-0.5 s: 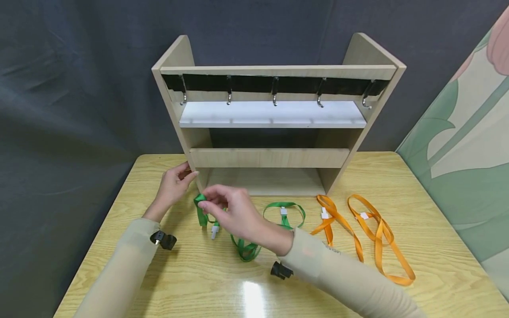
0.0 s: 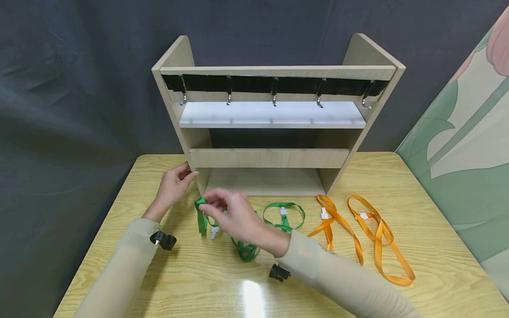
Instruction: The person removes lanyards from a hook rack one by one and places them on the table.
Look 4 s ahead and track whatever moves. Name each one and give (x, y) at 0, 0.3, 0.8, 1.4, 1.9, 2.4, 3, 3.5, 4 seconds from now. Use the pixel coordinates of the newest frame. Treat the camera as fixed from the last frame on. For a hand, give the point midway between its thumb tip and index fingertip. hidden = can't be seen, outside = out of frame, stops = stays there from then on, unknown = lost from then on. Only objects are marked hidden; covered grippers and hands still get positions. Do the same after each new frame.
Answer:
green lanyard: (203, 218) (201, 221) (200, 231) (206, 234) (208, 233) (208, 232) (210, 233) (214, 231) (214, 231)
right hand: (206, 206) (204, 209) (203, 228) (211, 230) (214, 226) (215, 224) (217, 224) (226, 217) (253, 208)

